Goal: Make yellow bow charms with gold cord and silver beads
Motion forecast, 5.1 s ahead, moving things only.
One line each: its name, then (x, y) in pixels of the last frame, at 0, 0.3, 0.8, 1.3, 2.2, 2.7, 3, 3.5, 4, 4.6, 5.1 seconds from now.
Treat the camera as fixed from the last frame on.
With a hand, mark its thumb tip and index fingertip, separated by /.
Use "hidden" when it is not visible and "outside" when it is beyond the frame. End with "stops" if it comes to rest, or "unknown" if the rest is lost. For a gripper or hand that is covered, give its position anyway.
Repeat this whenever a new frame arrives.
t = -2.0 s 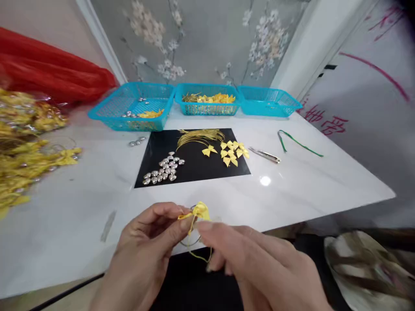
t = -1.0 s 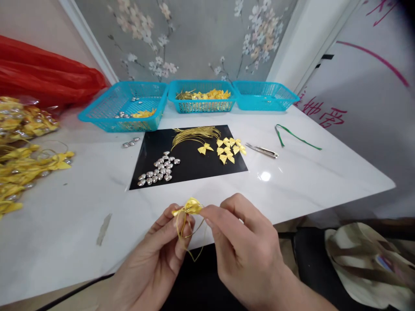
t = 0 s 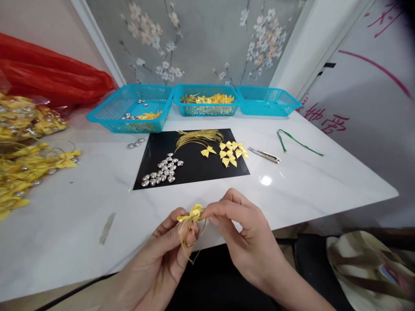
yellow bow charm with silver bead and cord loop: (193, 214) (192, 215) (193, 215) (194, 217) (194, 219) (193, 221) (193, 222) (192, 225) (191, 227) stops
left hand: (182, 229)/(180, 213) (181, 231)/(179, 214) (182, 231)/(180, 214) (181, 235)/(182, 214) (192, 228)/(178, 218) (192, 232)/(179, 223) (193, 233)/(180, 221) (191, 236)/(178, 226) (190, 238)/(179, 225) (194, 235)/(183, 229) (195, 239)/(181, 229)
right hand: (215, 216)/(197, 221) (214, 217)/(196, 222) (216, 219)/(196, 222) (209, 215)/(199, 224) (218, 217)/(203, 223) (219, 219)/(200, 224) (220, 218)/(197, 222) (222, 216)/(201, 225) (218, 219)/(199, 228) (213, 229)/(198, 236) (222, 220)/(196, 236)

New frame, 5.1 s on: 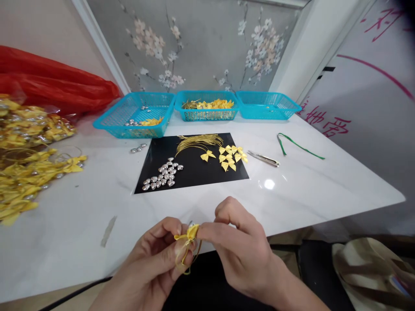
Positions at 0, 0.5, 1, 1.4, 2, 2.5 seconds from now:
right hand: (218, 225)/(192, 240) (219, 222)/(193, 240) (211, 224)/(194, 234) (204, 229)/(193, 237) (204, 231)/(198, 239) (215, 218)/(202, 211)

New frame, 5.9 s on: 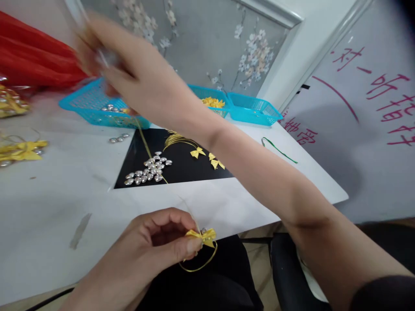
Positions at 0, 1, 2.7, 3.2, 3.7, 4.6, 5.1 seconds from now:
yellow bow charm with silver bead and cord loop: (202, 237) (193, 228) (184, 222) (183, 221) (183, 221) (182, 225) (185, 221)
long thin gold thread: (148, 150) (202, 200) (197, 198) (198, 197) stops
left hand: (203, 240)/(197, 238) (182, 224)/(173, 213) unknown
right hand: (141, 41)/(153, 86) (203, 225)/(207, 243) (200, 236)/(191, 260) (203, 226)/(183, 227) (201, 224)/(181, 227) (201, 221)/(180, 227) (206, 219)/(181, 222)

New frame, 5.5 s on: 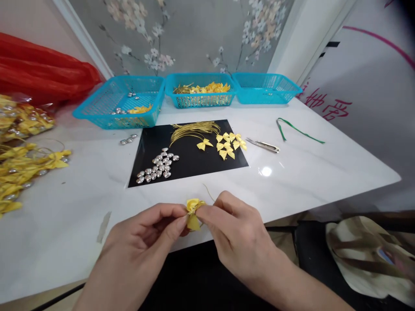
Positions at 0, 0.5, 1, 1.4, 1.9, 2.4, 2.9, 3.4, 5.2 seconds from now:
yellow bow charm with silver bead and cord loop: (194, 213) (195, 212) (194, 213) (192, 214) (190, 207) (194, 206) (194, 211) (190, 212) (175, 207)
left hand: (190, 218)/(189, 213) (194, 220)/(194, 213) (193, 219)/(193, 221) (193, 220)/(193, 221) (184, 216)/(185, 218) (173, 215)/(176, 195) (188, 217)/(186, 212) (188, 217)/(190, 217) (174, 209)/(174, 201)
right hand: (215, 214)/(192, 218) (216, 214)/(191, 217) (214, 209)/(189, 215) (210, 208)/(190, 217) (207, 202)/(201, 196) (201, 197)/(203, 212) (202, 205)/(201, 206) (197, 211)/(190, 219) unknown

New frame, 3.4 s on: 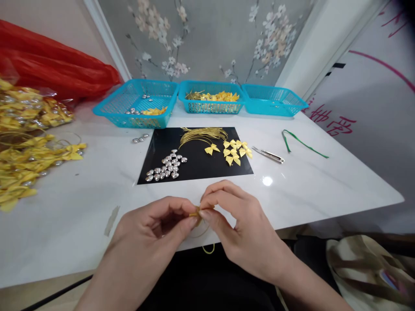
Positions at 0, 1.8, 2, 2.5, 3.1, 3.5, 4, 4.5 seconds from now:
yellow bow charm with silver bead and cord loop: (199, 212) (183, 205) (182, 205) (185, 211) (187, 224) (191, 217) (192, 219) (189, 216)
left hand: (196, 216)/(198, 216) (182, 208)/(182, 200) (180, 209)/(178, 199) (180, 216)/(177, 210) (191, 221)/(187, 222) (183, 218)/(182, 217) (180, 220)/(180, 215) (172, 211)/(176, 210)

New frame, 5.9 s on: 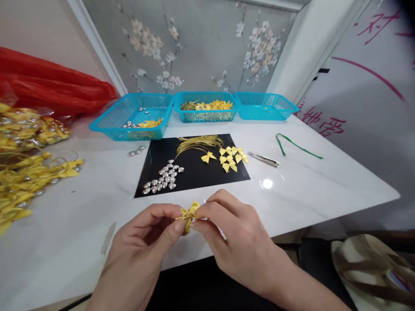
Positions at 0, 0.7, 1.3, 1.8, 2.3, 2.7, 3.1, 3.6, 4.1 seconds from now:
yellow bow charm with silver bead and cord loop: (190, 215) (198, 229) (194, 231) (199, 231) (192, 223) (190, 216) (199, 184) (196, 176) (194, 182)
left hand: (185, 217)/(180, 216) (192, 230)/(189, 221) (193, 226)/(189, 220) (194, 229)/(188, 226) (189, 227)/(181, 215) (187, 220)/(182, 212) (200, 180)/(194, 181) (191, 168)/(189, 181) (190, 173)/(188, 187)
right hand: (198, 220)/(193, 224) (212, 216)/(209, 225) (208, 228)/(201, 240) (214, 217)/(205, 230) (221, 219)/(212, 219) (224, 237)/(195, 230) (225, 187)/(217, 201) (220, 174)/(198, 176) (220, 183)/(196, 182)

